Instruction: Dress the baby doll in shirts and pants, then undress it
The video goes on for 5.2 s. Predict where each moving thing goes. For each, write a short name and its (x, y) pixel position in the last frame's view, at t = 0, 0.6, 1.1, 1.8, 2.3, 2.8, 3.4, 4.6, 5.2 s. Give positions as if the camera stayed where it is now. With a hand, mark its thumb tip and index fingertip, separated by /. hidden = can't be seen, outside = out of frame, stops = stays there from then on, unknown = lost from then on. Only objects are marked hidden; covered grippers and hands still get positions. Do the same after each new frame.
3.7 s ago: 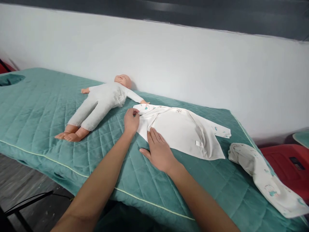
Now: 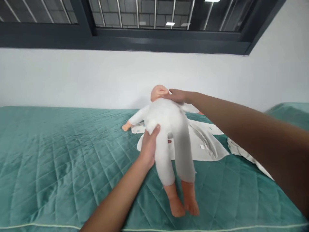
baby doll: (168, 124) (179, 131) (174, 136) (191, 136) (194, 137) (195, 137) (194, 137) (196, 136) (191, 134)
white printed baby shirt: (196, 140) (196, 140) (161, 144) (166, 142) (168, 141) (169, 139) (168, 141) (172, 141) (176, 140)
left hand: (159, 124)/(158, 123) (164, 126)/(161, 131) (158, 131)/(158, 129) (152, 125)/(151, 128) (148, 126)/(149, 127) (146, 123)/(147, 125) (152, 127)/(154, 129) (158, 128)/(155, 126) (166, 125)/(164, 127)
right hand: (160, 95)/(165, 93) (179, 106)/(184, 101) (153, 125)/(151, 123) (158, 122)/(161, 120) (164, 124)/(164, 121) (165, 125)/(166, 123) (163, 126)/(164, 122) (209, 122)/(207, 122) (203, 121)/(201, 122)

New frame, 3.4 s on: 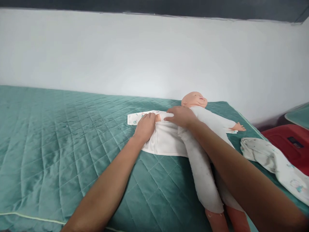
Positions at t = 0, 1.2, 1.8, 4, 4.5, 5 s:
baby doll: (200, 134) (203, 133) (198, 130) (181, 131) (182, 129) (182, 128)
white printed baby shirt: (169, 137) (173, 138) (178, 138) (184, 127) (186, 130) (185, 126)
left hand: (152, 118)/(154, 121) (159, 120)/(156, 117) (169, 117)/(166, 119) (178, 151)/(182, 150) (170, 143)/(176, 138) (191, 151)/(186, 156)
right hand: (165, 117)/(167, 114) (221, 117)/(219, 116) (216, 116)/(212, 116) (197, 122)/(195, 112) unknown

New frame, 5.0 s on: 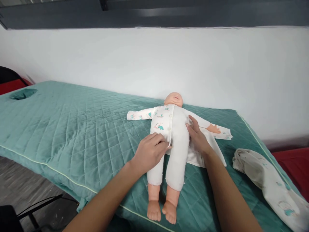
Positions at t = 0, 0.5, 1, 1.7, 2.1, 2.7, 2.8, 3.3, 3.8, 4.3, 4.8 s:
baby doll: (174, 128) (174, 127) (176, 128) (169, 122) (168, 121) (166, 122) (166, 122) (165, 123) (167, 129) (169, 136) (169, 136)
white printed baby shirt: (163, 122) (167, 121) (189, 141) (197, 145) (198, 143) (201, 138) (202, 140) (204, 141) (197, 128) (180, 125) (176, 124)
left hand: (169, 146)/(166, 150) (179, 144)/(175, 148) (188, 104)/(188, 110) (205, 122)/(209, 119) (206, 123)/(208, 122) (202, 132)/(201, 130) (203, 131)/(201, 130) (204, 130)/(200, 130) unknown

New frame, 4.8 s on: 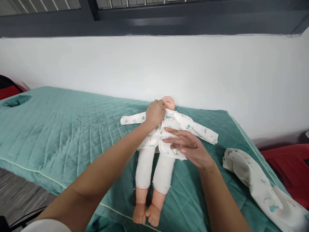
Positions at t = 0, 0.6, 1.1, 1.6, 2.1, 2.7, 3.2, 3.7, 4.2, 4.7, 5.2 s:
white printed baby shirt: (167, 127) (158, 130) (161, 131) (161, 132) (160, 131) (161, 132) (166, 129) (164, 130) (163, 132) (167, 128) (166, 128)
left hand: (161, 108)/(165, 105) (137, 147)/(141, 142) (142, 149)/(143, 148) (138, 149)/(138, 153) (139, 149)/(140, 152) (133, 151)/(139, 145) (134, 148)/(139, 145) (135, 146)/(139, 144) (143, 126)/(152, 127) (154, 116)/(162, 115) (152, 115)/(156, 113)
right hand: (180, 148)/(175, 133) (172, 138)/(173, 126) (177, 158)/(180, 149) (186, 157)/(188, 152) (174, 152)/(168, 140) (196, 140)/(189, 138) (201, 127)/(202, 124) (212, 133)/(223, 126) (190, 137)/(190, 136) (181, 123)/(179, 122) (183, 125)/(180, 123)

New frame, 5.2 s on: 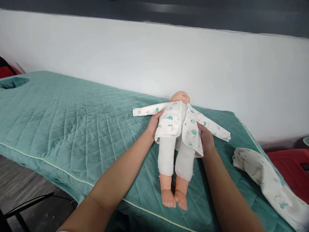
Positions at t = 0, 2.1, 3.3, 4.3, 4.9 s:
white printed baby shirt: (179, 124) (181, 124) (185, 134) (193, 139) hidden
left hand: (165, 110)/(168, 108) (129, 111)/(126, 107) (155, 142)/(157, 142) unknown
right hand: (195, 122)/(192, 120) (225, 128)/(236, 125) (202, 148)/(203, 140) (209, 141)/(210, 140) (251, 181)/(262, 170)

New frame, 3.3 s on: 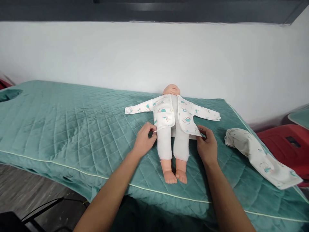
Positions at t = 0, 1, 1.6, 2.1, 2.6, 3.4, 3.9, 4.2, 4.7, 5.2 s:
white printed baby shirt: (175, 114) (182, 117) hidden hidden hidden hidden hidden hidden hidden hidden
white printed baby pants: (258, 157) (258, 157) (258, 157) (219, 131) (210, 123) (231, 130) (220, 168) (177, 174) (165, 159) (161, 155)
right hand: (197, 133)/(197, 126) (202, 125)/(203, 125) (239, 153)/(247, 143) (232, 129)/(225, 124) (230, 142)/(212, 127) unknown

